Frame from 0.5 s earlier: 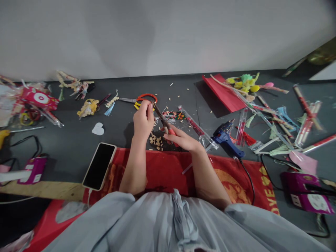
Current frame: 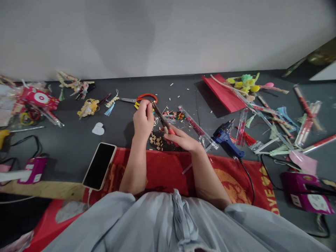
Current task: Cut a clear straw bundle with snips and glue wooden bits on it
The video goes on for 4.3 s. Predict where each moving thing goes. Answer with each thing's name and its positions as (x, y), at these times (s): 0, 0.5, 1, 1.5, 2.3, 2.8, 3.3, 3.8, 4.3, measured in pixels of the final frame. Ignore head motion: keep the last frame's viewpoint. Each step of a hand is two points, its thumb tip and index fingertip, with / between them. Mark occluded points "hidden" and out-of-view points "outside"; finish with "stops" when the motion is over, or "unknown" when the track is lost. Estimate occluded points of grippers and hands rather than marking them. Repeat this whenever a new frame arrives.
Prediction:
red-handled metal snips: (165, 122) (165, 122) (164, 121) (165, 122) (173, 112) (172, 113) (172, 112) (161, 122) (157, 126)
small wooden stick piece: (152, 102) (152, 102) (152, 103) (152, 103) (173, 89) (171, 90) (171, 89) (149, 101) (143, 106)
left hand: (151, 104)/(153, 107) (151, 105)/(152, 108) (151, 105)/(153, 107) (150, 104)/(151, 107) (184, 126)/(182, 118) (183, 127)/(180, 119) (184, 126)/(181, 119) (144, 104)/(156, 99) (140, 105)/(151, 104)
right hand: (163, 135)/(164, 135) (164, 135)/(164, 135) (164, 136)/(164, 135) (162, 134)/(166, 134) (169, 125)/(170, 119) (169, 126)/(169, 121) (169, 126)/(169, 120) (161, 136)/(162, 133) (158, 141)/(161, 139)

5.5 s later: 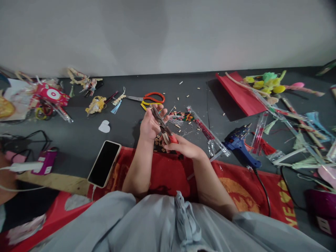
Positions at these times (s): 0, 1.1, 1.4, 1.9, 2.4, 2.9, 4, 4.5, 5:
red-handled metal snips: (164, 127) (168, 126) (169, 126) (170, 126) (168, 125) (174, 118) (178, 117) (170, 119) (166, 124)
small wooden stick piece: (151, 107) (153, 107) (154, 107) (155, 107) (155, 105) (168, 95) (175, 92) (160, 97) (150, 107)
left hand: (146, 105)/(158, 105) (151, 107)/(156, 105) (153, 107)/(156, 106) (153, 105)/(159, 103) (153, 104)/(160, 102) (159, 105)/(163, 103) (187, 134)/(186, 123) (156, 108)/(156, 103) (149, 110)/(153, 110)
right hand: (165, 148)/(165, 144) (166, 143)/(167, 143) (168, 144)/(169, 143) (168, 144)/(170, 144) (165, 140)/(171, 143) (168, 133)/(171, 132) (175, 131)/(174, 124) (173, 135)/(173, 128) (173, 138)/(172, 128)

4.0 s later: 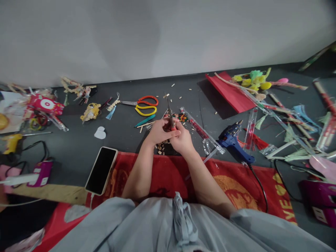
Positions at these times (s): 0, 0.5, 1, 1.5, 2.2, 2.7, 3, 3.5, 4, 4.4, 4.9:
red-handled metal snips: (171, 119) (164, 122) (160, 126) (161, 126) (162, 126) (164, 124) (169, 122) (177, 116) (155, 113) (156, 115) (153, 122)
small wooden stick piece: (166, 95) (153, 101) (143, 111) (142, 112) (142, 112) (147, 109) (158, 103) (165, 97) (144, 89) (147, 96) (137, 105)
left hand: (181, 135)/(180, 124) (148, 112)/(149, 107) (142, 115)/(147, 114) (144, 115)/(149, 118) (146, 114)/(149, 120) (146, 112)/(152, 116) (144, 110)/(153, 114) (144, 108)/(153, 113) (138, 108)/(148, 112) (141, 108)/(148, 109) (134, 110)/(141, 109)
right hand: (169, 133)/(169, 126) (168, 137)/(168, 130) (168, 140)/(167, 130) (169, 140)/(166, 129) (169, 139)/(168, 131) (171, 138)/(170, 129) (170, 134)/(172, 130) (173, 133)/(177, 129) (149, 131)/(155, 130) (151, 132)/(156, 131) (158, 135)/(160, 131)

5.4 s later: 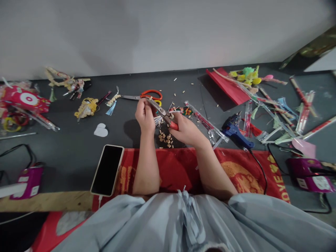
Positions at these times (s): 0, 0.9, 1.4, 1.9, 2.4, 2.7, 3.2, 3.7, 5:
left hand: (146, 101)/(152, 106) (150, 99)/(155, 105) (155, 100)/(157, 102) (154, 101)/(156, 101) (149, 101)/(154, 105) (149, 100)/(153, 106) (151, 99)/(156, 105) stops
right hand: (172, 130)/(169, 119) (175, 126)/(172, 117) (173, 126)/(175, 124) (174, 127)/(173, 125) (174, 129)/(170, 120) (175, 129)/(170, 118) (176, 126)/(173, 116) (175, 126)/(174, 122) (176, 128)/(172, 116)

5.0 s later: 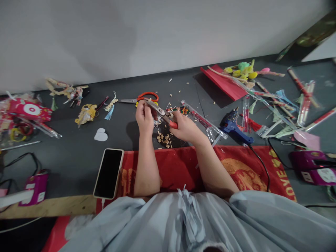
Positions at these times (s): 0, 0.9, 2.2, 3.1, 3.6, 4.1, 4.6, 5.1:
left hand: (147, 103)/(153, 105) (151, 103)/(155, 104) (148, 102)/(152, 109) (150, 104)/(155, 105) (148, 102)/(153, 109) (147, 101)/(150, 113) (153, 103)/(156, 106) (151, 104)/(155, 107)
right hand: (173, 128)/(169, 117) (174, 127)/(172, 121) (174, 128)/(170, 120) (175, 127)/(173, 123) (174, 129)/(169, 118) (173, 129)/(168, 118) (175, 127)/(172, 122) (175, 128)/(173, 124)

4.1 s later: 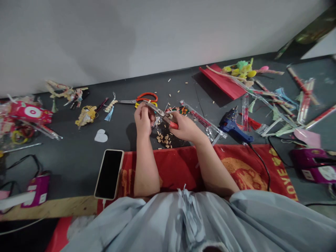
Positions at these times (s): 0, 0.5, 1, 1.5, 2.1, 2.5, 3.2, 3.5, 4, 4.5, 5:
left hand: (146, 102)/(149, 113) (152, 104)/(155, 107) (151, 105)/(154, 108) (149, 102)/(153, 109) (151, 104)/(149, 111) (153, 105)/(155, 107) (151, 104)/(155, 106) (150, 103)/(153, 108) (149, 105)/(147, 113) (151, 103)/(149, 111) (152, 104)/(152, 106)
right hand: (173, 129)/(167, 118) (174, 127)/(171, 122) (175, 128)/(172, 124) (174, 129)/(168, 120) (173, 127)/(170, 120) (173, 127)/(171, 122) (173, 127)/(172, 125) (172, 128)/(168, 119) (173, 128)/(170, 120) stops

